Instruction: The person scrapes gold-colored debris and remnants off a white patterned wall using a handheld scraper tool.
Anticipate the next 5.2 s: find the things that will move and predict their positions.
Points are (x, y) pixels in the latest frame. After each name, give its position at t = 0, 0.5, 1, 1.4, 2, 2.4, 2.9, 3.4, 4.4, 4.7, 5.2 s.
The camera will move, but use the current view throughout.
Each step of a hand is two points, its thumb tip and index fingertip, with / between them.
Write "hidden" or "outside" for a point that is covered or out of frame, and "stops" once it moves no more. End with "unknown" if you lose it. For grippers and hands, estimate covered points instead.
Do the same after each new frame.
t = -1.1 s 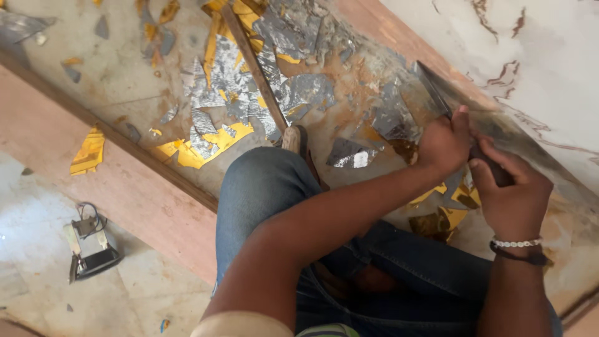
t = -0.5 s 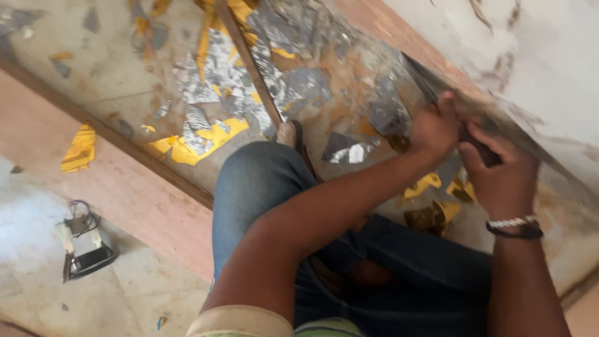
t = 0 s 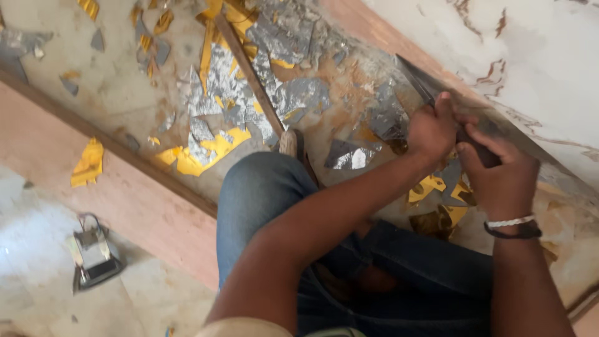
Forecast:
metal scraper with dark handle: (430, 98) (383, 79) (414, 99) (432, 111) (422, 106) (435, 126) (430, 120) (430, 120) (427, 117) (419, 89) (379, 74)
left hand: (447, 88)/(450, 113) (397, 69)/(419, 85) (429, 93)/(441, 118) (445, 113)/(447, 131) (437, 98)/(438, 125) (451, 125)/(456, 150) (444, 118)/(451, 140) (445, 118)/(446, 141) (443, 118)/(451, 140) (435, 82)/(446, 107) (392, 67)/(410, 80)
right hand: (460, 142)/(471, 126) (410, 114)/(418, 99) (441, 141)/(449, 124) (458, 164)/(465, 145) (455, 159)/(465, 141) (459, 177)/(471, 156) (454, 173)/(465, 157) (455, 172)/(467, 154) (456, 172)/(466, 156) (449, 137)/(458, 120) (413, 109)/(420, 96)

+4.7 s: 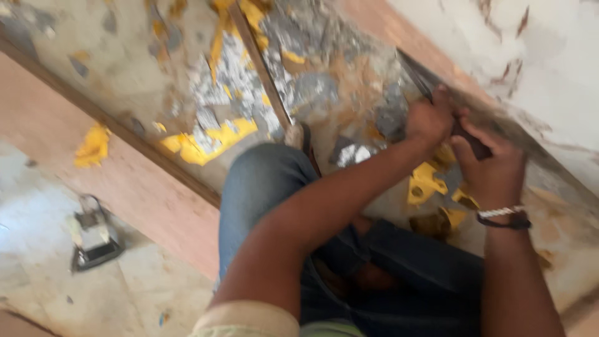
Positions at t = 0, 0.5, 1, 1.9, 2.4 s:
metal scraper with dark handle: (428, 94) (389, 77) (402, 90) (434, 108) (446, 119)
left hand: (443, 87)/(453, 113) (401, 71)/(418, 85) (421, 89)/(435, 105) (445, 105)/(454, 125) (470, 132)/(465, 152)
right hand: (456, 143)/(465, 126) (422, 113)/(429, 100) (431, 126)/(437, 119) (452, 152)/(465, 134) (470, 175)/(480, 163)

